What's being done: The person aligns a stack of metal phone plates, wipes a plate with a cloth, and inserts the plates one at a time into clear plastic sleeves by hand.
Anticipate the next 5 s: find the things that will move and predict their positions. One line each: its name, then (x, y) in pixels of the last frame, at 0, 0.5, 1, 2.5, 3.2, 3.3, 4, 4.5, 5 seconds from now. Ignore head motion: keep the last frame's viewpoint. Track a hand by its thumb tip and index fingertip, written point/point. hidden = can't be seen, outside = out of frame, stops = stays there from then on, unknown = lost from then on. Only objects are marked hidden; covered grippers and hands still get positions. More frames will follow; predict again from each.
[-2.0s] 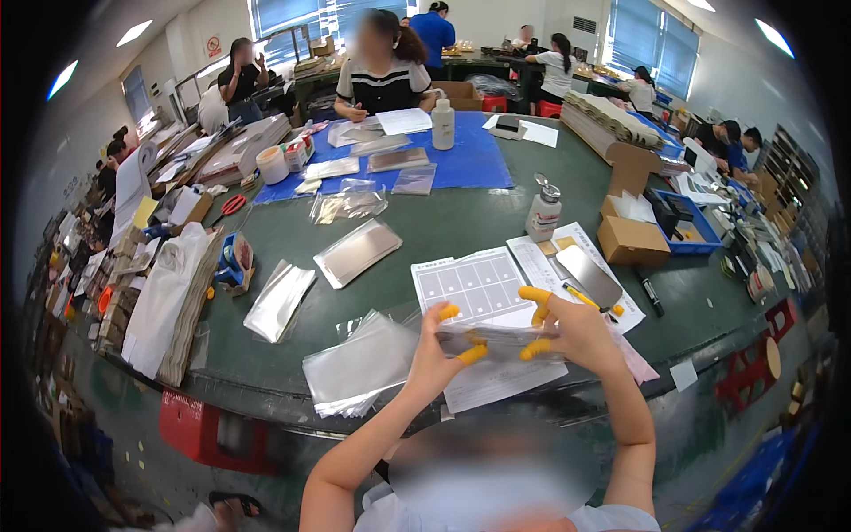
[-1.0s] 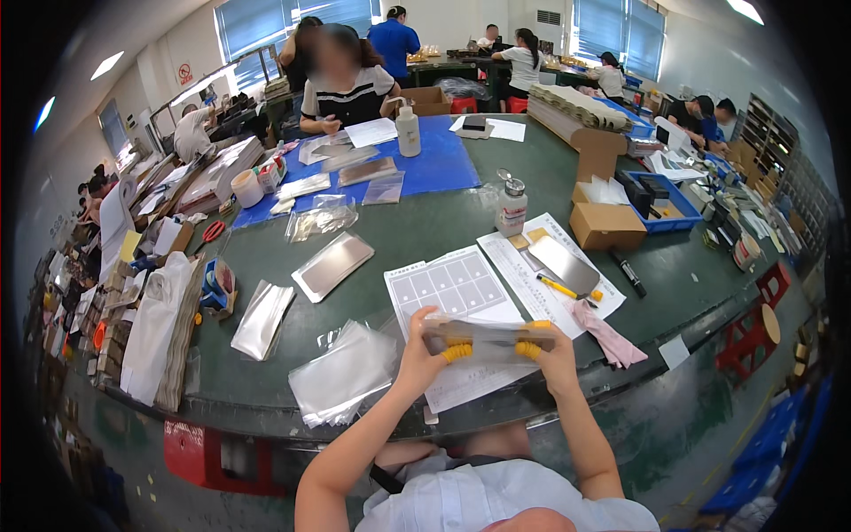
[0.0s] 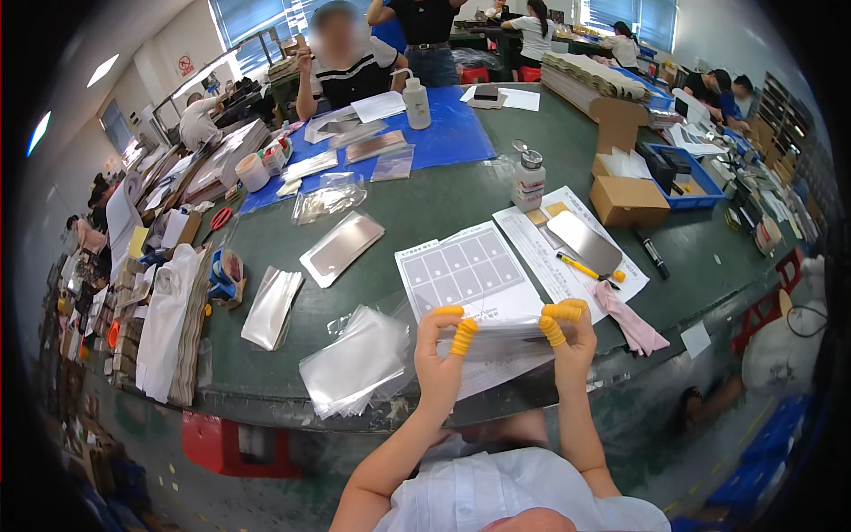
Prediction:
stack of metal plates in clear sleeves: (505, 338) (504, 340) (508, 342) (511, 339) (509, 334) (508, 333) (539, 327) (522, 331) (508, 335)
left hand: (473, 333)/(464, 324) (479, 346)/(442, 309) (492, 356)/(462, 309) (470, 341)/(464, 335) (466, 341)/(461, 332) (466, 341)/(461, 333) (468, 338)/(478, 319) (475, 332)/(476, 309) (476, 339)/(476, 316)
right hand: (538, 325)/(550, 308) (563, 317)/(577, 297) (571, 326)/(577, 306) (585, 332)/(574, 309) (562, 329)/(572, 312) (558, 330)/(567, 313) (560, 347)/(567, 320) (541, 349)/(549, 320) (541, 351)/(552, 312)

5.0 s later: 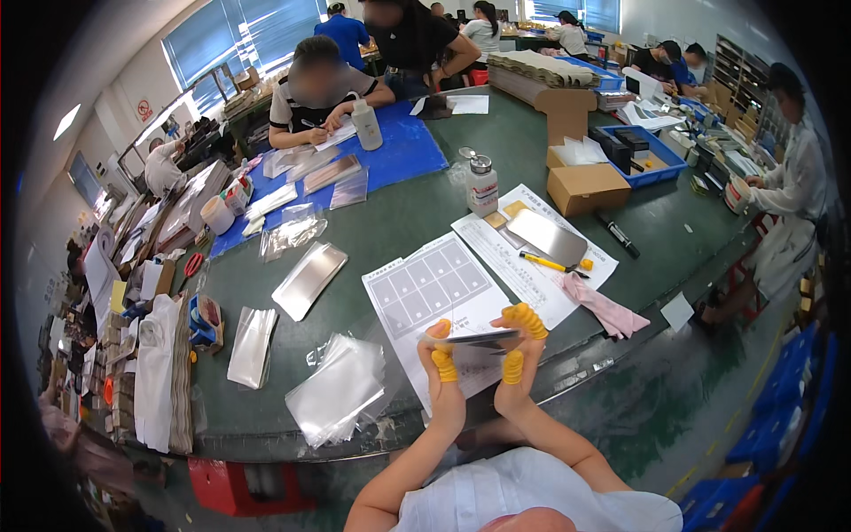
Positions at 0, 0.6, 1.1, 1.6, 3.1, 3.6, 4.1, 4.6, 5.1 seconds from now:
left hand: (444, 352)/(443, 329) (447, 358)/(444, 340) (460, 362)/(437, 333) (463, 360)/(434, 327) (500, 359)/(434, 318) (496, 405)/(488, 314) (500, 403)/(465, 307) (498, 398)/(451, 313) (482, 395)/(411, 338)
right hand: (510, 355)/(517, 314) (518, 325)/(499, 308) (504, 306)/(496, 291) (492, 301)/(488, 284) (471, 353)/(474, 309) (484, 384)/(477, 289) (492, 395)/(478, 338) (520, 382)/(517, 330) (544, 328)/(556, 295)

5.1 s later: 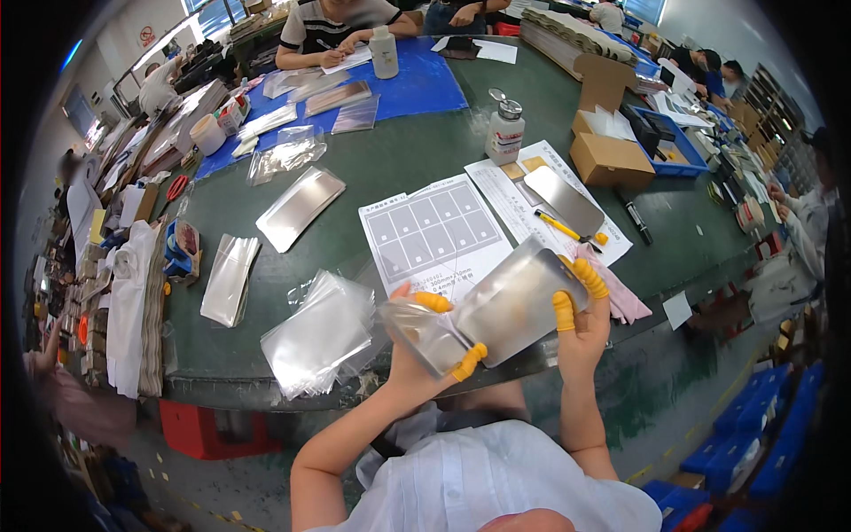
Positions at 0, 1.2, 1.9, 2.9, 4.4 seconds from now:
stack of metal plates in clear sleeves: (495, 313) (491, 304) (511, 316) (492, 303) (449, 261)
left hand: (481, 360)/(414, 287) (505, 358)/(455, 271) (493, 323)/(484, 274) (450, 303)/(440, 269) (447, 313)/(404, 286)
right hand: (558, 299)/(577, 266) (506, 345)/(508, 269) (517, 329)/(523, 301) (521, 312)/(552, 268) (514, 233)/(504, 224)

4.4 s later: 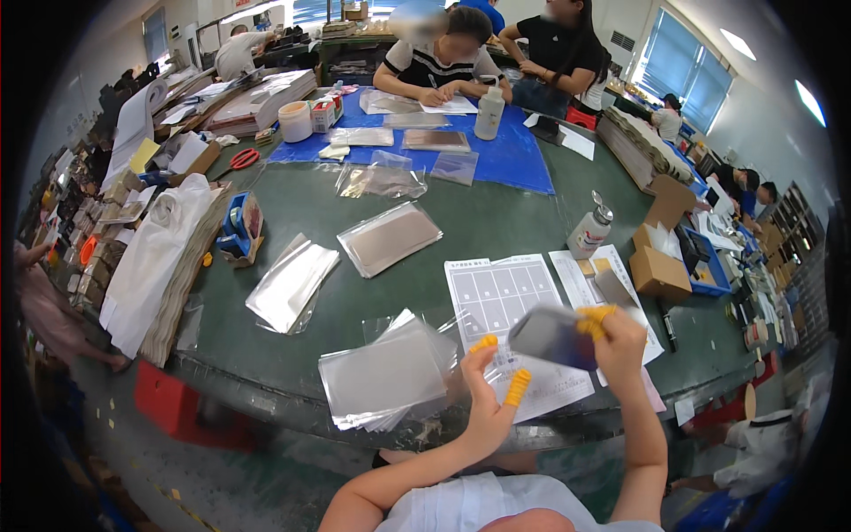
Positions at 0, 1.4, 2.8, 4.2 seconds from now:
stack of metal plates in clear sleeves: (556, 338) (500, 220) stops
stack of bare metal phone plates: (616, 291) (616, 291) (621, 300) (593, 374)
left hand: (524, 380)/(494, 348) (518, 397)/(513, 377) (520, 398)/(517, 379) (557, 419)/(582, 332)
right hand: (594, 324)/(590, 315) (610, 283)/(629, 257) (605, 309)/(623, 294) (552, 414)/(571, 345)

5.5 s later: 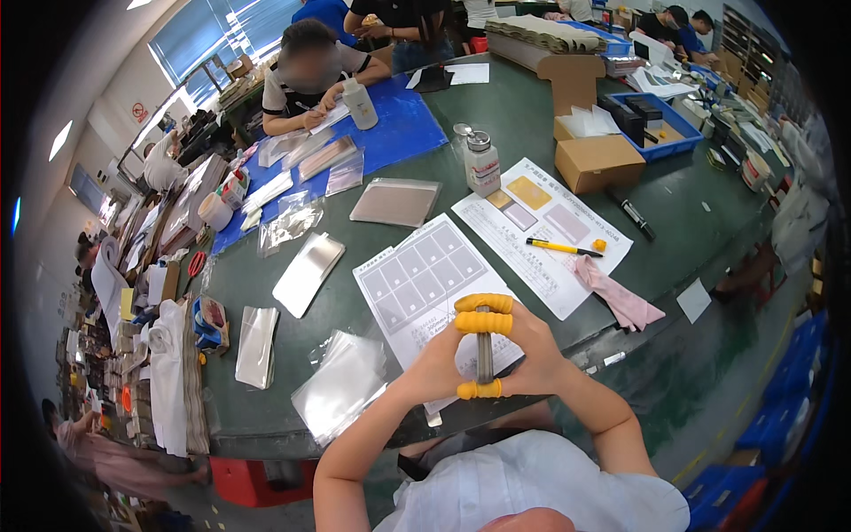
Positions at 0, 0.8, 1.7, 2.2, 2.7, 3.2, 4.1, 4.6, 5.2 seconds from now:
stack of bare metal phone plates: (484, 348) (474, 342) (458, 349) (459, 348) (456, 348) (456, 347) (454, 345) (468, 345) (485, 343)
left hand: (490, 382)/(483, 316) (487, 388)/(483, 315) (474, 387)/(466, 316) (469, 388)/(462, 321) (464, 393)/(453, 318) (463, 391)/(453, 320) (469, 395)/(467, 322) (475, 387)/(467, 316) (482, 387)/(479, 316)
right hand: (468, 387)/(464, 314) (462, 391)/(473, 291) (465, 386)/(477, 297) (468, 385)/(481, 295) (471, 386)/(484, 296) (471, 387)/(486, 295) (467, 390)/(479, 297) (468, 394)/(495, 291) (483, 384)/(512, 294)

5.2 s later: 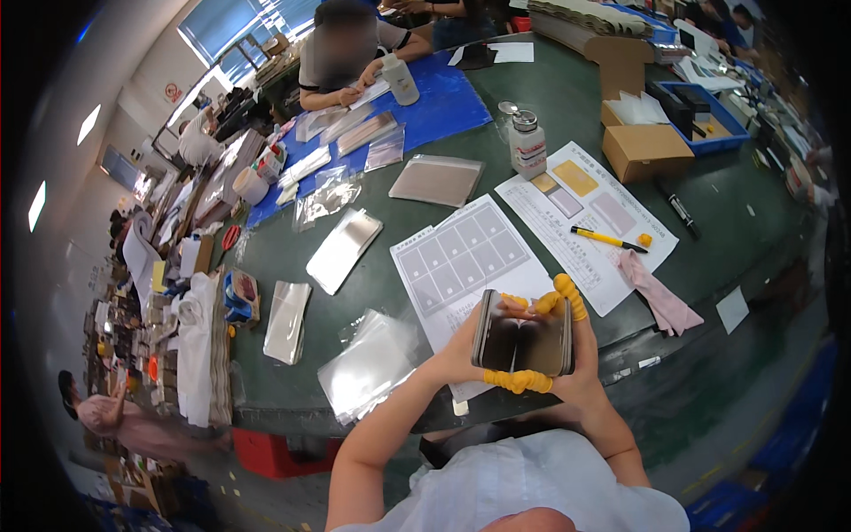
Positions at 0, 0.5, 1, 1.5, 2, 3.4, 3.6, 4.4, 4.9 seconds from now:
stack of bare metal phone plates: (523, 335) (540, 330) (550, 322) (548, 319) (534, 334) (534, 328) (542, 324) (543, 325) (530, 322)
single metal phone plate: hidden hidden hidden hidden hidden hidden (496, 438) (517, 438) (547, 428)
left hand: (514, 380)/(518, 306) (520, 378)/(522, 303) (528, 375)/(527, 303) (526, 372)/(522, 302) (525, 383)/(531, 298) (538, 371)/(536, 297) stops
right hand: (515, 378)/(555, 287) (539, 370)/(566, 274) (565, 324)/(597, 282) (609, 301)/(621, 281) (578, 334)/(566, 293) (524, 382)/(544, 273) (527, 379)/(554, 273) (542, 451)/(506, 451) (546, 455)/(529, 398)

